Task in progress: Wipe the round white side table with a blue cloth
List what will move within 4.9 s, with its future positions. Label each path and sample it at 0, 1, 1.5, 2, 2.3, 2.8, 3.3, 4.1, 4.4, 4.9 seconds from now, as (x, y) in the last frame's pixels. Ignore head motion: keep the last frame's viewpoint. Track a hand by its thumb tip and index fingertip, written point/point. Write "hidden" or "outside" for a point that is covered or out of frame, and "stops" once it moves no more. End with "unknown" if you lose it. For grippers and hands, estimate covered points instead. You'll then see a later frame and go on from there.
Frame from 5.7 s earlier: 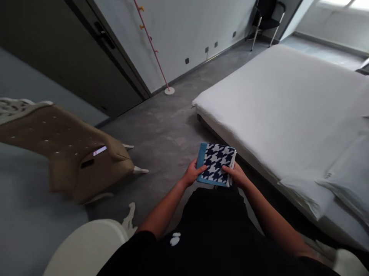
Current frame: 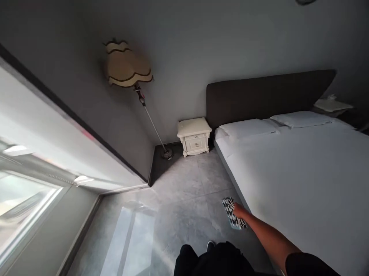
blue houndstooth cloth: (234, 213) (211, 110) (203, 125) (204, 127) (201, 118) (205, 128) (200, 118) (194, 118) (195, 131) (192, 121)
right hand: (228, 203)/(230, 199) (212, 115)/(212, 113) (203, 128)/(204, 127) (201, 128)/(202, 127) (199, 119)/(199, 118) (202, 129)/(203, 129) (198, 119)/(199, 117) (192, 119)/(193, 118) (192, 131)/(192, 132) (190, 122)/(190, 121)

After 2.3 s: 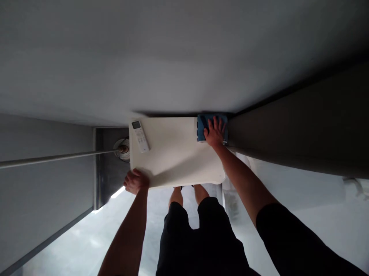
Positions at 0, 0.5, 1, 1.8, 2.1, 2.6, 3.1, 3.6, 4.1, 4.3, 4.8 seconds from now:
blue houndstooth cloth: (212, 128) (215, 175) (211, 125) (190, 125) (186, 179) (182, 134) (179, 138) (179, 182) (171, 129) (166, 157) (151, 131)
white remote control: (140, 136) (140, 136) (140, 136) (140, 136) (140, 136) (140, 136) (140, 136) (140, 136) (137, 153) (125, 198) (136, 230)
left hand: (135, 171)/(133, 172) (135, 171)/(134, 172) (136, 171)/(133, 171) (137, 171)/(134, 171) (137, 171)/(134, 171) (137, 171)/(133, 171) (137, 172)/(133, 171) (141, 161)/(135, 158) (141, 168)/(134, 156) (128, 209)/(134, 193) (142, 241)/(144, 224)
right hand: (205, 130)/(208, 120) (209, 178)/(210, 169) (204, 127)/(208, 117) (183, 127)/(189, 118) (178, 183)/(178, 173) (175, 141)/(178, 129) (172, 143)/(174, 131) (172, 191)/(172, 179) (163, 132)/(168, 120) (157, 161)/(161, 149) (142, 136)/(145, 124)

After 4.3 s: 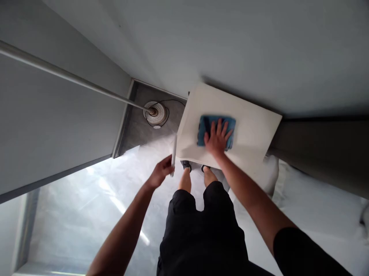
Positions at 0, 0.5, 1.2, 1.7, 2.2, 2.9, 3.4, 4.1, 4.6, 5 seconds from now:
blue houndstooth cloth: (216, 132) (211, 100) (203, 93) (176, 154) (211, 109) (205, 154) (223, 161) (252, 167) (268, 125) (269, 119)
white remote control: (174, 155) (171, 187) (166, 195) (172, 193) (171, 192) (175, 187) (177, 186) (196, 179) (199, 177) (194, 181)
left hand: (176, 166)/(177, 153) (174, 198)/(174, 185) (171, 204)/(171, 193) (178, 201)/(176, 190) (178, 199)/(177, 190) (181, 195)/(179, 188) (182, 194)/(180, 188) (200, 187)/(196, 182) (202, 185)/(198, 183) (198, 189)/(196, 187)
right hand: (206, 132)/(212, 122) (202, 102)/(209, 89) (192, 94)/(197, 82) (170, 163)/(164, 156) (202, 115)/(205, 103) (200, 164)/(198, 154) (213, 168)/(214, 159) (244, 171)/(248, 164) (269, 124)/(279, 123) (265, 109)/(272, 106)

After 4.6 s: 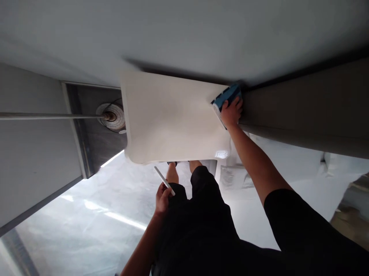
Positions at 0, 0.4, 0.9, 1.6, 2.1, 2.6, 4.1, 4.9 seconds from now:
blue houndstooth cloth: (227, 103) (224, 97) (138, 85) (152, 157) (218, 148) (165, 139) (132, 91) (223, 149)
white remote control: (165, 181) (161, 186) (153, 197) (136, 201) (148, 193) hidden hidden (150, 111)
left hand: (171, 187)/(170, 185) (168, 192)/(167, 190) (160, 201)/(159, 195) (148, 205)/(145, 199) (158, 199)/(153, 190) unknown
right hand: (226, 102)/(236, 98) (216, 87)/(224, 81) (119, 93)/(121, 76) (146, 172)/(137, 163) (206, 151)/(209, 141) (159, 151)/(153, 138) (118, 100)/(118, 79) (209, 157)/(216, 141)

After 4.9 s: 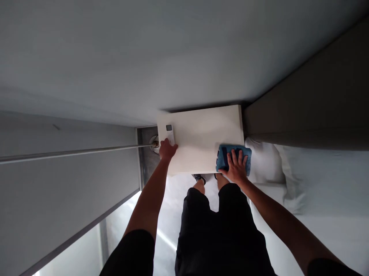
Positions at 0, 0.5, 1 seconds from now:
blue houndstooth cloth: (234, 159) (224, 177) outside
left hand: (176, 146)/(169, 142) (174, 170)/(170, 160) outside/(189, 257)
right hand: (221, 168)/(225, 153) (215, 183)/(215, 171) outside

